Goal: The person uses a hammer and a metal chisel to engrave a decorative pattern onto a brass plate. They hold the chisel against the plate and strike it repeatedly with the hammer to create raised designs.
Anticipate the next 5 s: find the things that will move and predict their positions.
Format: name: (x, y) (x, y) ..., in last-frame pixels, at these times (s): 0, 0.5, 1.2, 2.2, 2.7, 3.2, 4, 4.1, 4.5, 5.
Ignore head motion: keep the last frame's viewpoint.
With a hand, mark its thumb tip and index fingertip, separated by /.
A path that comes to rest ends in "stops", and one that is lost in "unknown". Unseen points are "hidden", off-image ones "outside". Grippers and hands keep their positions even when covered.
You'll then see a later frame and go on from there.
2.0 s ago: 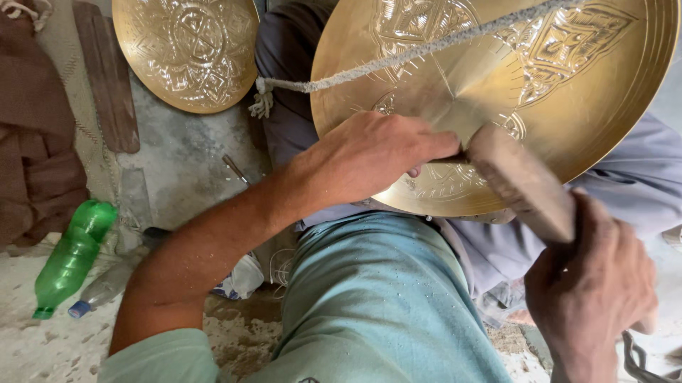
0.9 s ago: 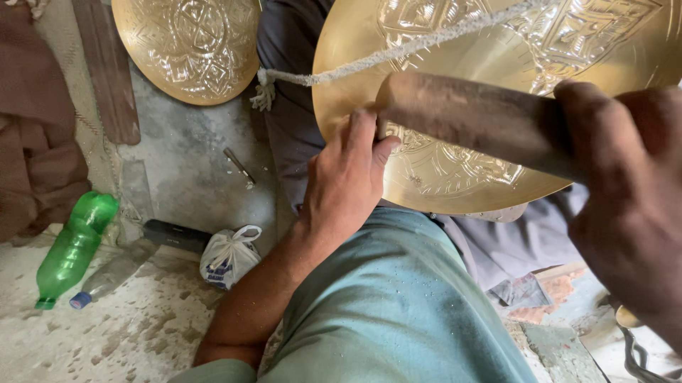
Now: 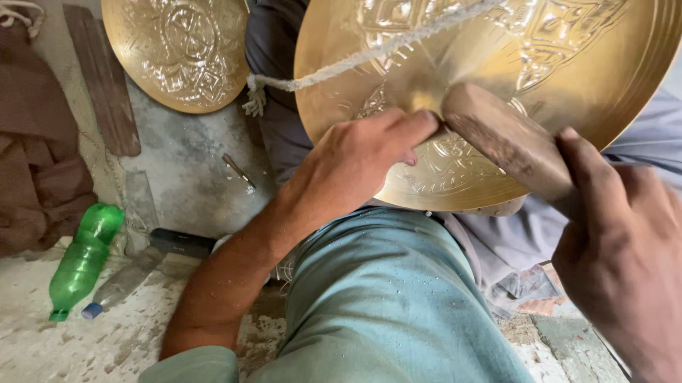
flat wooden mallet: (538, 165) (555, 210) (674, 133) (583, 119) (496, 95) (509, 104) (532, 99) (593, 60) (559, 146) (599, 180)
metal chisel: (422, 138) (435, 151) (401, 124) (403, 123) (358, 131) (367, 136) (382, 133) (387, 128) (420, 134) (430, 142)
left hand: (409, 147)/(431, 121) (411, 150)/(439, 141) (410, 148)/(403, 112) (404, 142)/(405, 109) (382, 143)/(354, 133) (390, 143)/(363, 125) (399, 142)/(375, 121) (404, 145)/(387, 116) (416, 148)/(423, 116) (402, 149)/(439, 128)
right hand: (593, 207)/(588, 135) (537, 243)/(590, 194) (598, 186)/(627, 112) (597, 160)/(600, 100) (541, 108)/(520, 38) (552, 79)/(534, 8) (587, 104)/(562, 21) (586, 118)/(603, 25) (598, 181)/(617, 116) (570, 215)/(622, 160)

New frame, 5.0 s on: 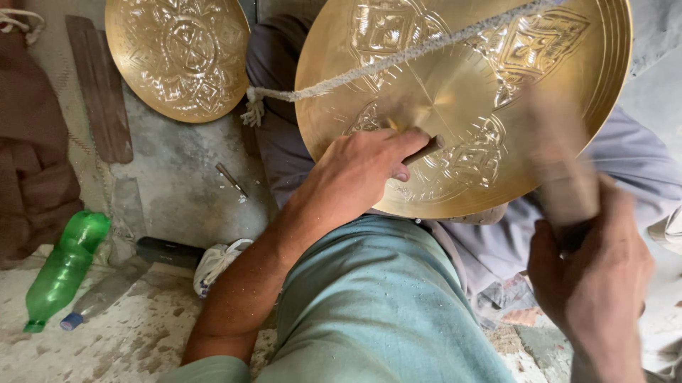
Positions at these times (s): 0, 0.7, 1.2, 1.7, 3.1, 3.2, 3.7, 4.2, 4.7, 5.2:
flat wooden mallet: (567, 191) (556, 128) (545, 154) (528, 136) (503, 107) (512, 105) (511, 108) (583, 136) (582, 144) (574, 86)
metal chisel: (417, 154) (381, 138) (408, 143) (394, 143) (360, 145) (363, 146) (380, 144) (409, 140) (377, 134) (383, 142)
left hand: (391, 160)/(425, 141) (396, 155)/(376, 135) (408, 159)/(408, 133) (397, 158)/(393, 134) (384, 153)/(357, 148) (385, 154)/(359, 150) (398, 159)/(380, 137) (408, 158)/(409, 131) (401, 155)/(379, 138) (399, 160)/(381, 137)
right hand: (543, 223)/(586, 173) (560, 173)/(602, 112) (567, 175)/(578, 126) (555, 168)/(567, 103) (552, 130)/(546, 61) (562, 118)/(552, 57) (550, 137)/(550, 53) (573, 179)/(600, 114) (593, 188)/(615, 126) (553, 157)/(578, 64)

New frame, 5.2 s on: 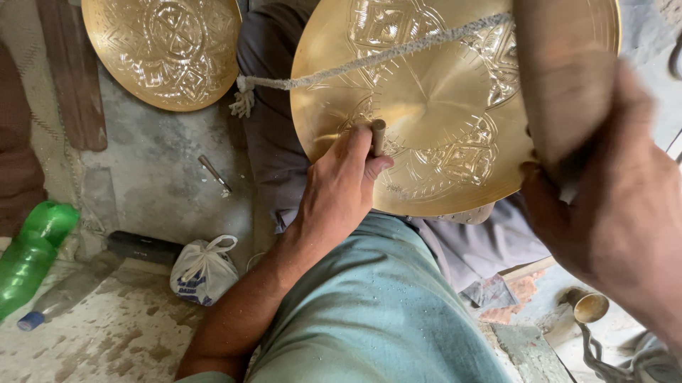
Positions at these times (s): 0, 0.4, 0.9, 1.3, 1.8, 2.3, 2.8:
flat wooden mallet: (570, 96) (568, 122) (512, 134) (486, 100) (431, 103) (480, 116) (494, 115)
metal chisel: (377, 141) (401, 144) (393, 143) (365, 144) (354, 156) (359, 151) (367, 152)
left hand: (392, 161)/(376, 136) (405, 163)/(399, 138) (400, 163)/(389, 135) (384, 161)/(362, 144) (377, 165)/(351, 162) (383, 161)/(357, 151) (389, 162)/(365, 153)
right hand: (545, 164)/(576, 74) (571, 173)/(577, 90) (570, 165)/(561, 91) (535, 137)/(521, 64) (490, 111)/(475, 58) (542, 128)/(518, 71) (538, 123)/(533, 63)

